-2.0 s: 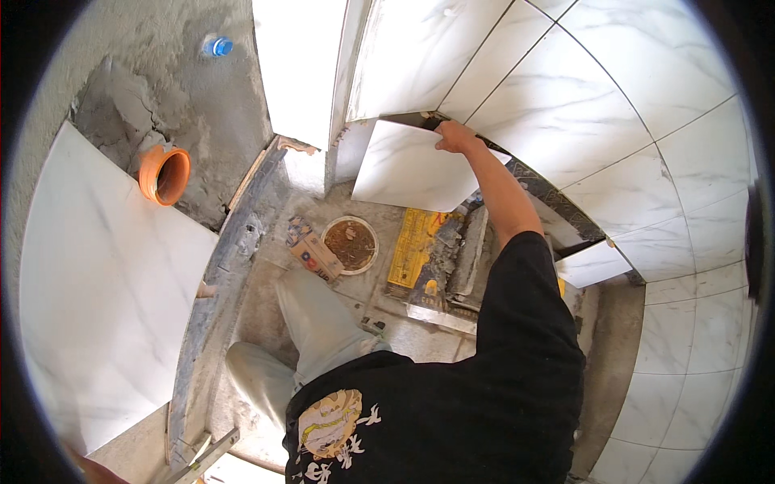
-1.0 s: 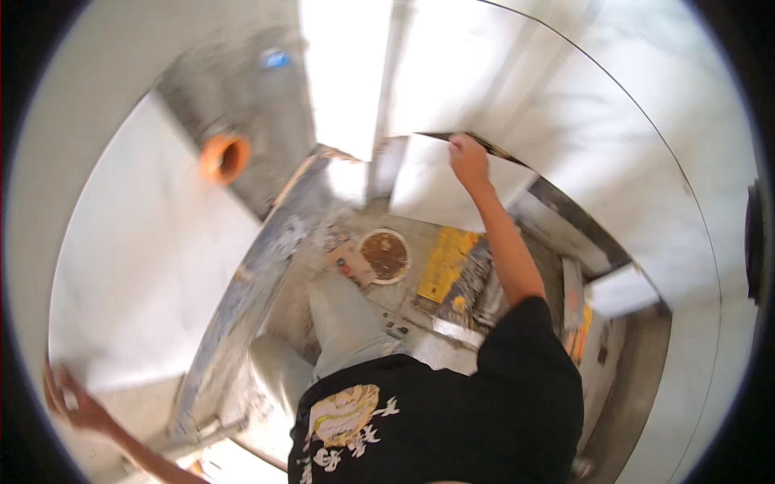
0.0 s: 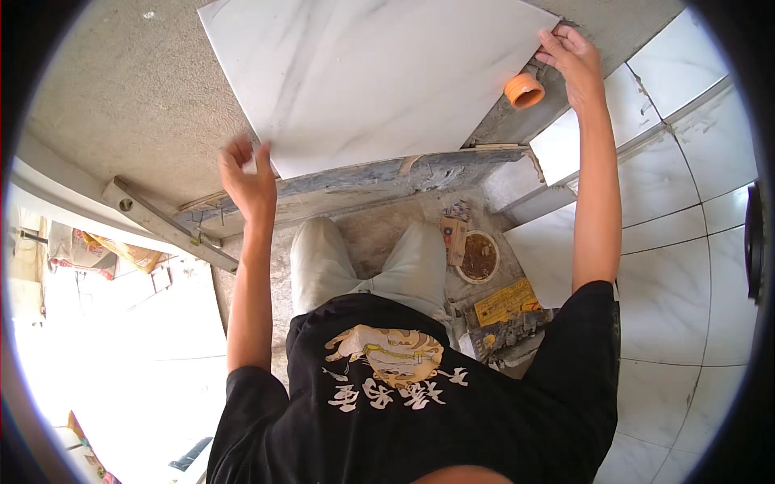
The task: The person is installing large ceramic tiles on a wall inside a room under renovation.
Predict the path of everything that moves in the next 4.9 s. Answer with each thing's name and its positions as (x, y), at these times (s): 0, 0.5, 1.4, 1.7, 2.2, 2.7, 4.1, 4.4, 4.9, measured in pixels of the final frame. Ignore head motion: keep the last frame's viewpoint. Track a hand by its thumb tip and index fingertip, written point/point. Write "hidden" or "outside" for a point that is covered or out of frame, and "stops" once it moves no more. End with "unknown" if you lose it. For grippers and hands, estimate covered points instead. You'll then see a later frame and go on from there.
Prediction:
large white marble-look tile: (369, 75) (375, 67) (381, 65) (380, 71) (373, 66) (396, 70) (385, 65) stops
yellow pencil: hidden hidden hidden hidden hidden hidden hidden (555, 120) (517, 92)
left hand: (268, 144)/(245, 137) (281, 180)/(279, 175) (283, 171)/(285, 166) (273, 154)/(270, 146) (229, 38)/(215, 19) (235, 54)/outside (225, 55)/(195, 2) (229, 53)/(205, 3) (231, 53)/(214, 1)
right hand: (541, 30)/(538, 28) (531, 51)/(524, 47) (536, 44)/(526, 37) (537, 51)/(528, 49) (527, 48)/(524, 51) (514, 46)/(512, 35) unknown

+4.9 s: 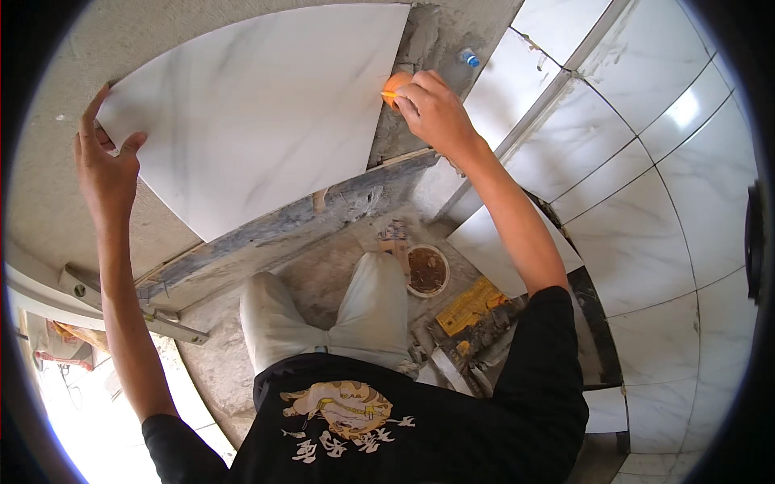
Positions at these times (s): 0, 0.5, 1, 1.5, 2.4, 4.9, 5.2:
right hand: (400, 101)/(401, 93) (400, 98)/(405, 95) (401, 100)/(404, 95) (395, 107)/(401, 106) (394, 114)/(400, 112) unknown

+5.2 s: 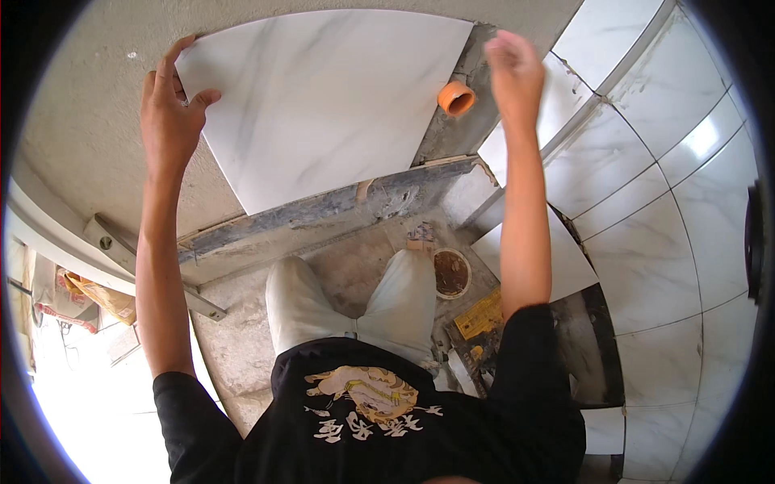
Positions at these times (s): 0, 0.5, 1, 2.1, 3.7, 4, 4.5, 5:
left hand: (210, 91)/(194, 41) (206, 94)/(190, 44) (209, 100)/(173, 77) (209, 128)/(202, 127) (221, 126)/(211, 121) (218, 133)/(210, 126) (215, 127)/(206, 122) (210, 127)/(201, 123)
right hand: (491, 42)/(499, 36) (447, 66)/(449, 59) (445, 69)/(444, 65) (443, 71)/(444, 66) (454, 71)/(453, 70) (449, 76)/(448, 71) stops

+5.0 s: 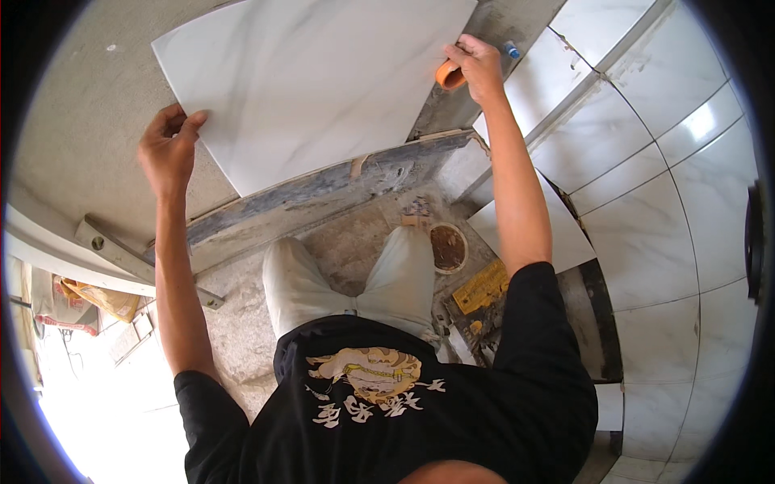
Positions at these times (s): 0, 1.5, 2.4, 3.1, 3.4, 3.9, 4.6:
large white marble-look tile: (312, 82) (314, 79) (316, 81) (361, 69) (354, 69) (319, 84) (303, 80)
left hand: (199, 111)/(189, 108) (198, 110)/(187, 114) (228, 174)/(221, 167) (239, 121)/(225, 123) (237, 121)/(225, 123) (224, 131)/(218, 128) (217, 129)/(210, 129)
right hand: (445, 47)/(443, 40) (440, 43)/(440, 37) (457, 44)/(456, 41) (490, 46)/(491, 34) (485, 46)/(486, 36) (461, 47)/(459, 45) (446, 44)/(446, 43)

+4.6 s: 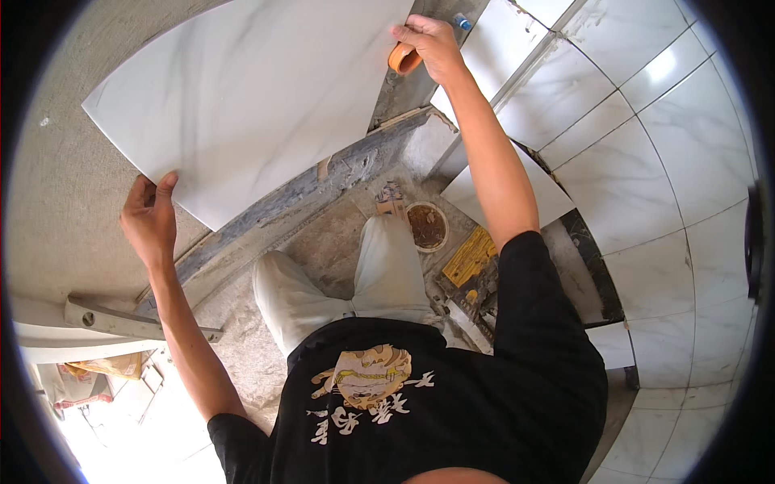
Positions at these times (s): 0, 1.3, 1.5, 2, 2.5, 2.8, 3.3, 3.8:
large white marble-look tile: (248, 97) (262, 101) (262, 100) (264, 90) (263, 85) (264, 83) (276, 106) (69, 184)
left hand: (172, 171)/(164, 172) (137, 124)/(125, 130) (126, 131)/(113, 147) (127, 137)/(119, 145) (138, 142)/(127, 163) (156, 153)/(136, 155) (183, 168)/(167, 168) unknown
right hand: (391, 28)/(390, 26) (399, 27)/(398, 28) (395, 25)/(393, 26) (390, 18)/(390, 17) (381, 17)/(384, 14) (381, 31)/(382, 24) (388, 59)/(407, 59) outside

